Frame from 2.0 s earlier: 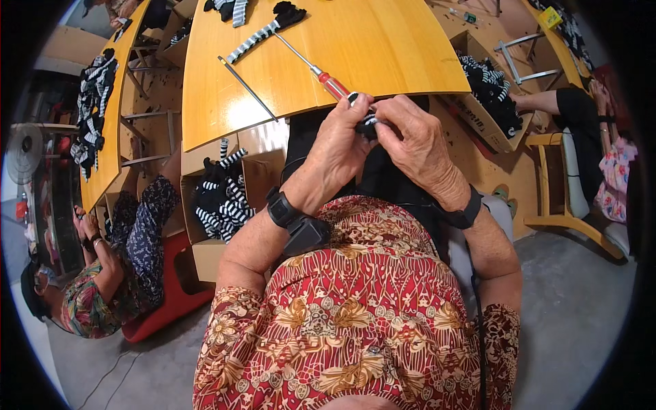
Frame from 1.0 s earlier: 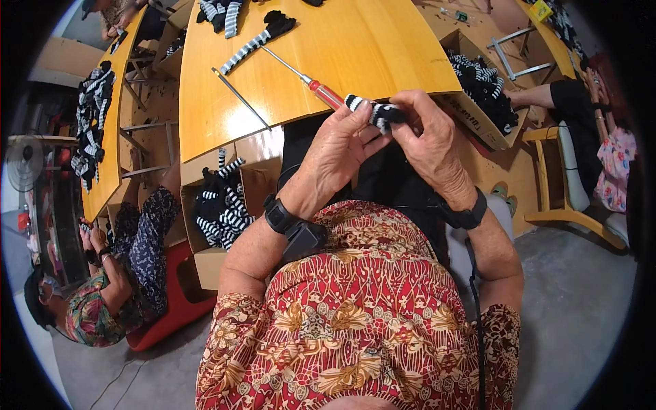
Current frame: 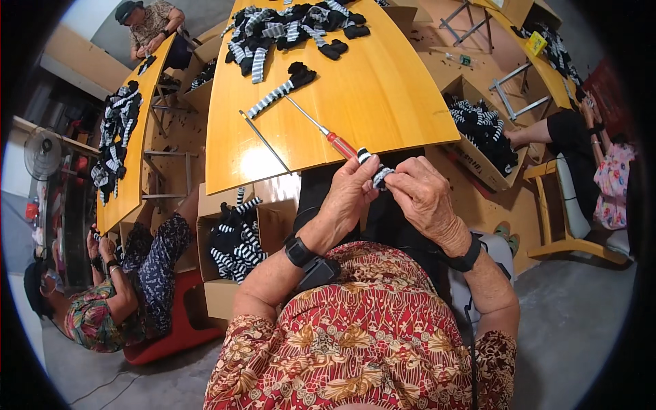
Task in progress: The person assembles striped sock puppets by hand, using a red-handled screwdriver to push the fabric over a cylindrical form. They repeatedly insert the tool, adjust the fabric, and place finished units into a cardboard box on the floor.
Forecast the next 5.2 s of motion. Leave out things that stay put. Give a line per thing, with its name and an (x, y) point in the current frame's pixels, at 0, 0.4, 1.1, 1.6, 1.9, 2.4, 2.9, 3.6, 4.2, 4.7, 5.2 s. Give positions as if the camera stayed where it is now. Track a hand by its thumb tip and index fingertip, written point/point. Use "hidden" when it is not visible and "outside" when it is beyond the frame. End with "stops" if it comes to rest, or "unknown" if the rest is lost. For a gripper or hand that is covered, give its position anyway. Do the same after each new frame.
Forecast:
black and white striped sock with black foot: (376, 171) (380, 172) (391, 154) (398, 166) (403, 170) (405, 170) (410, 139) (380, 89) (370, 72) (372, 70) (357, 60)
left hand: (374, 156)/(374, 161) (380, 160)/(384, 161) (386, 129)/(398, 135) (389, 141)/(404, 151) (396, 147)/(412, 154) (400, 145)/(408, 152) (424, 125)/(421, 127) (396, 87)/(384, 88) (381, 75)/(369, 78) (388, 75)/(371, 70) (361, 78)/(359, 62)
right hand: (396, 184)/(395, 178) (399, 183)/(404, 172) (404, 168)/(410, 160) (409, 181)/(413, 173) (411, 183)/(415, 174) (426, 183)/(425, 173) (552, 263)/(548, 263) (515, 294)/(512, 295) (500, 302)/(509, 295) unknown

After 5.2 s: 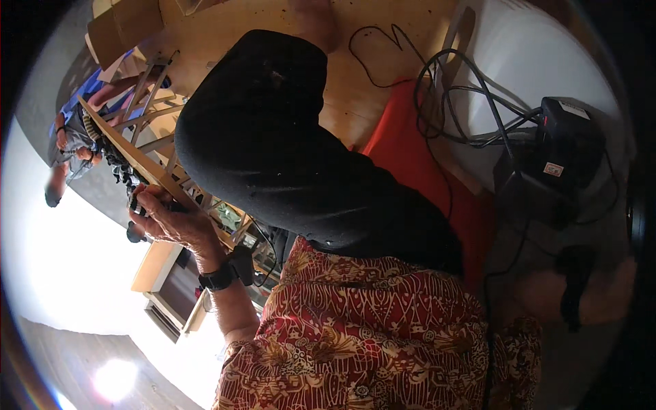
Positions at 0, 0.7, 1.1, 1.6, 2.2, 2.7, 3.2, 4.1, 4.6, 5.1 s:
black and white striped sock with black foot: (141, 202) (140, 200) (138, 200) (138, 200) (140, 200) (144, 199) (211, 205) (230, 217) (228, 204) (245, 207)
left hand: (157, 187)/(144, 187) (145, 190)/(156, 189) (163, 186)/(154, 189) (136, 194)/(150, 191) (141, 189)/(149, 187) (150, 186)/(155, 181) (177, 212)/(184, 183) (212, 215)/(209, 199) (240, 212)/(225, 199) (257, 194)/(244, 194)

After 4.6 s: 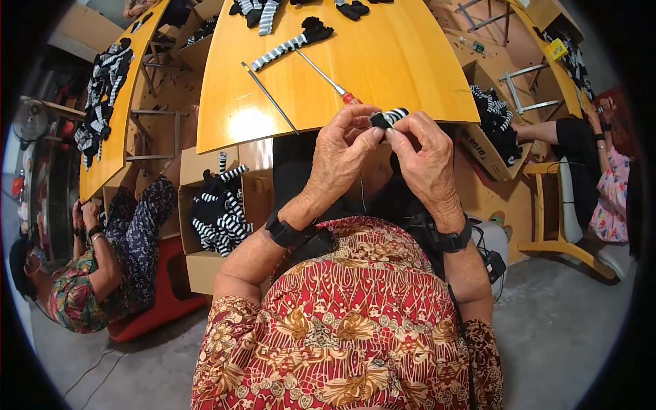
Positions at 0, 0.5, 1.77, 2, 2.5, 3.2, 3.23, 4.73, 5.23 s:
black and white striped sock with black foot: (387, 120) (393, 139) (378, 148) (381, 156) (368, 123) (378, 124) (379, 124) (310, 132) (286, 111)
red-handled screwdriver: (337, 88) (337, 88) (337, 88) (337, 88) (337, 88) (337, 88) (337, 88) (337, 91) (362, 155)
left hand: (382, 132)/(378, 112) (377, 142)/(382, 131) (368, 153)/(380, 129) (379, 158)/(390, 134) (357, 126)/(371, 115) (359, 143)/(374, 115) (359, 143)/(375, 112) (289, 106)/(312, 112) (262, 96)/(279, 96)
right hand: (395, 135)/(404, 135) (384, 166)/(392, 164) (382, 169)/(391, 169) (382, 180)/(393, 183) (371, 144)/(383, 127) (387, 142)/(389, 137) (386, 143)/(388, 138) (352, 111)/(349, 88) (403, 190)/(385, 154)

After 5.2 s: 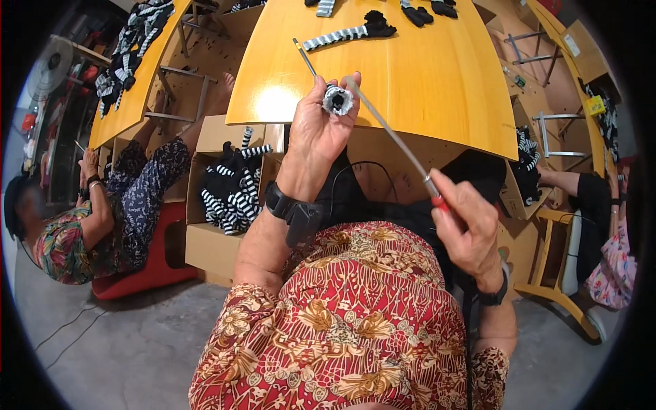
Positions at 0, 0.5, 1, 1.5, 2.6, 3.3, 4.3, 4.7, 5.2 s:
black and white striped sock with black foot: (337, 99) (345, 100) (353, 75) (386, 82) (379, 85) (390, 81) (381, 95) (384, 102) (382, 106)
red-handled screwdriver: (418, 167) (406, 173) (411, 163) (421, 156) (417, 156) (420, 149) (418, 149) (418, 152) (428, 166)
left hand: (314, 77)/(334, 82) (325, 76)/(340, 76) (351, 55)/(370, 56) (404, 84)/(417, 86) (348, 39)/(383, 34) (381, 55)/(410, 53) (367, 61)/(386, 66) (378, 68)/(394, 79) (348, 60)/(359, 56)
right hand: (443, 210)/(438, 171) (427, 214)/(425, 178) (428, 204)/(425, 170) (427, 180)/(426, 147) (423, 196)/(427, 156) (419, 176)/(430, 137) (425, 184)/(430, 152) (423, 182)/(432, 147) (438, 187)/(433, 163)

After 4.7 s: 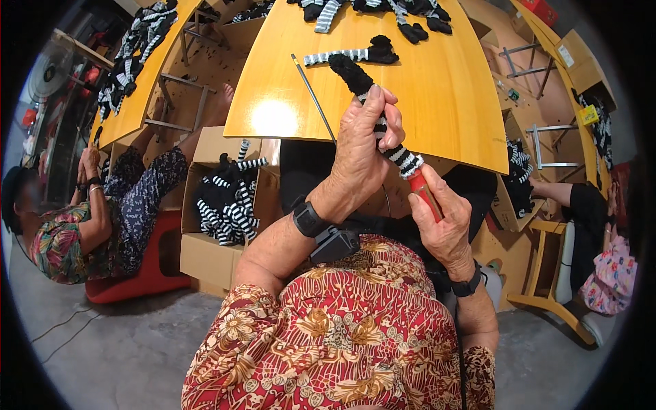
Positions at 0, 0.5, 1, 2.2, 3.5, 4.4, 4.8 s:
black and white striped sock with black foot: (378, 121) (376, 125) (379, 132) (405, 136) (400, 148) (403, 148) (407, 146)
red-handled screwdriver: (410, 169) (420, 182) (423, 188) (430, 192) (448, 206) stops
left hand: (374, 88)/(389, 98) (345, 79)/(356, 76) (346, 81)/(357, 82) (381, 117)/(381, 121) (362, 116)/(359, 111) (370, 118)/(375, 114) (383, 127)/(386, 129)
right hand: (415, 197)/(424, 163) (429, 203)/(425, 179) (434, 206)/(428, 185) (435, 199)/(437, 184) (459, 227)/(456, 204) (449, 223)/(448, 200) (443, 212)/(442, 190)

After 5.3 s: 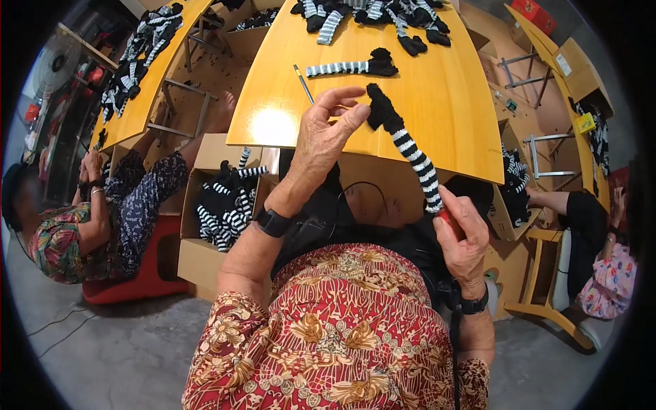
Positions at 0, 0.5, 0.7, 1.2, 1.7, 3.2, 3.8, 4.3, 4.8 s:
black and white striped sock with black foot: (404, 142) (389, 145) (396, 147) (395, 155) (399, 151) (350, 135) (356, 137) (333, 122) (215, 196)
red-handled screwdriver: (440, 210) (424, 209) (421, 206) (424, 209) (419, 204) (388, 105) (367, 83) stops
left hand: (364, 108)/(362, 95) (350, 100)/(375, 99) (365, 113)/(378, 104) (369, 115)/(377, 111) (379, 119)/(387, 120) (340, 96)/(336, 78) (343, 99)/(347, 97) (331, 139)/(339, 136) (218, 199)/(204, 190)
right hand: (440, 219)/(442, 188) (430, 225)/(430, 193) (426, 219)/(427, 188) (432, 222)/(431, 190) (421, 212)/(424, 179) (401, 116)/(399, 103) (370, 110)/(373, 112) (357, 79)/(359, 88) (374, 72)/(374, 70)

